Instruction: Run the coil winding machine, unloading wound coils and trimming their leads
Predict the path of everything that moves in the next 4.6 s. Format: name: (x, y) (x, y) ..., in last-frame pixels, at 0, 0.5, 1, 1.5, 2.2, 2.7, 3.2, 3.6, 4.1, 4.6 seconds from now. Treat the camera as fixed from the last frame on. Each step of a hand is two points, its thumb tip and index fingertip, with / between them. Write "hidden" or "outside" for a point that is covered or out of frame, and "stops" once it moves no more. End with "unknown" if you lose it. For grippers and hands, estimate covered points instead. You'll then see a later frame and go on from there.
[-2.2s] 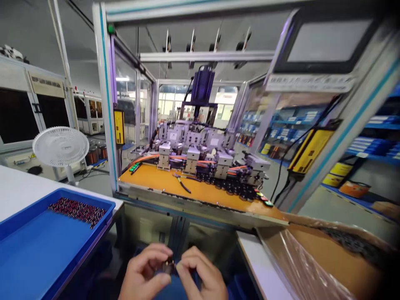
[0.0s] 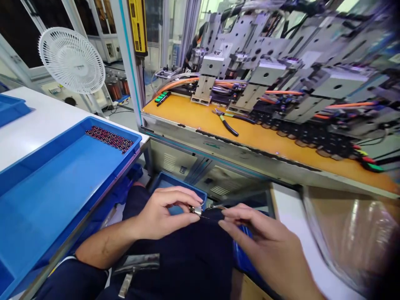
wound coil with wire leads: (196, 210) (196, 210) (182, 191) (177, 184) (185, 189) (184, 189) (182, 193) (182, 194) (179, 194) (179, 196)
green and black wire cutters: (226, 122) (226, 122) (225, 113) (235, 167) (200, 225) (200, 226) (210, 227) (206, 233) (202, 232) (201, 231)
left hand: (198, 219)/(202, 208) (193, 217)/(200, 211) (181, 198)/(186, 193) (177, 193)/(182, 187) (183, 199)/(189, 192) (183, 198)/(188, 192) (181, 205)/(179, 196) (181, 205)/(179, 188) stops
right hand: (224, 219)/(225, 215) (204, 212)/(210, 232) (227, 110)/(228, 112) (234, 176)/(228, 157) (201, 252)/(202, 214) (200, 246)/(196, 211) (211, 246)/(203, 212) (215, 263)/(204, 222) (208, 261)/(196, 221) (206, 260)/(197, 218)

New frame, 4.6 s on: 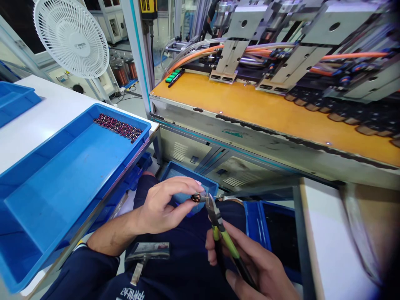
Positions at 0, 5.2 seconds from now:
green and black wire cutters: (220, 233) (223, 87)

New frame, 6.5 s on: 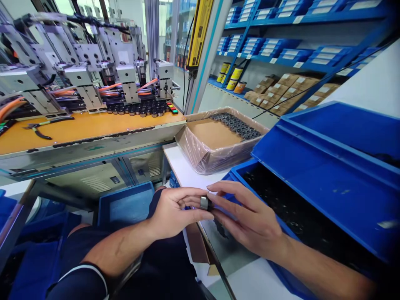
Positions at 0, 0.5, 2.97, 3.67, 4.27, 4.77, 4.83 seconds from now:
steel stator core: (204, 203) (202, 205) (185, 197) (197, 207) (203, 211) (205, 209) (206, 207)
black plastic end cap: (210, 204) (208, 210) (181, 196) (193, 206) hidden hidden hidden
black plastic end cap: hidden hidden hidden (204, 209) (210, 213) (204, 204) (205, 201)
left hand: (215, 221)/(210, 194) (212, 225)/(209, 200) (193, 215)/(192, 191) (206, 228)/(202, 199) (216, 230)/(206, 200) (209, 219)/(208, 200) (209, 219)/(208, 196)

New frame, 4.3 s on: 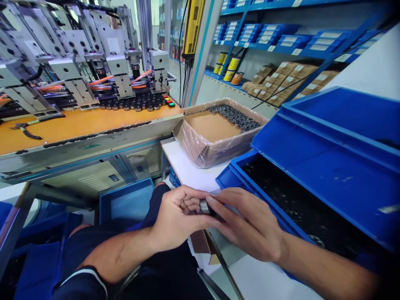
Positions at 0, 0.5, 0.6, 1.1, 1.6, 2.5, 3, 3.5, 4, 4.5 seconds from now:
steel stator core: (204, 207) (206, 206) (207, 203) (207, 201) (190, 183) hidden hidden hidden hidden hidden
black plastic end cap: (211, 209) (205, 200) (206, 197) (208, 197) (191, 180) hidden hidden hidden hidden hidden
steel stator core: hidden hidden hidden hidden hidden hidden hidden (231, 130) (181, 182) (193, 197)
black plastic end cap: hidden hidden hidden hidden hidden hidden hidden hidden (211, 180) (208, 204)
left hand: (218, 227)/(207, 196) (211, 215)/(209, 196) (210, 215)/(209, 191) (206, 210)/(208, 193) (193, 185)/(192, 177) (202, 121)/(201, 119) (241, 138)/(247, 137) (235, 137)/(238, 123) (184, 195)/(186, 176) (199, 212)/(201, 191)
right hand: (209, 216)/(204, 203) (214, 208)/(207, 202) (214, 206)/(208, 200) (214, 204)/(208, 196) (209, 200)/(204, 186) unknown

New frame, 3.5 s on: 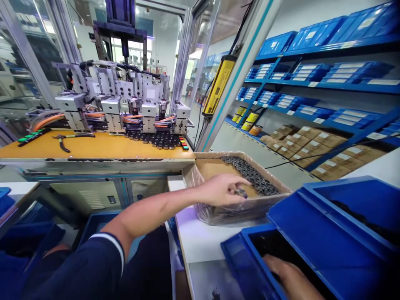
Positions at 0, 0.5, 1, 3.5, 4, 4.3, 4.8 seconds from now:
steel stator core: (241, 193) (174, 244) (184, 270) (170, 262) (176, 251) (171, 239) (195, 273)
black plastic end cap: hidden (208, 255) (199, 290) (166, 261) (173, 250) (168, 237) (190, 269)
left hand: (244, 202)/(249, 187) (174, 264)/(181, 238) (186, 296)/(194, 265) (173, 285)/(174, 260) outside/(195, 249) (176, 274)/(184, 234) outside/(202, 264)
right hand: (260, 264)/(255, 274) (214, 259)/(209, 255) (210, 288)/(202, 282) unknown

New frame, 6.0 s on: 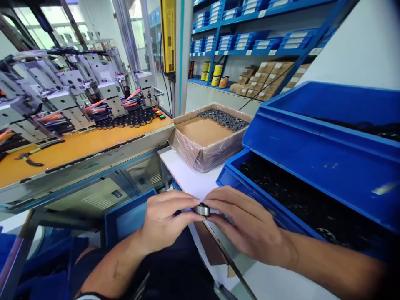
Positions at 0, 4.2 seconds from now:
left hand: (201, 215)/(203, 203) (209, 136)/(207, 131)

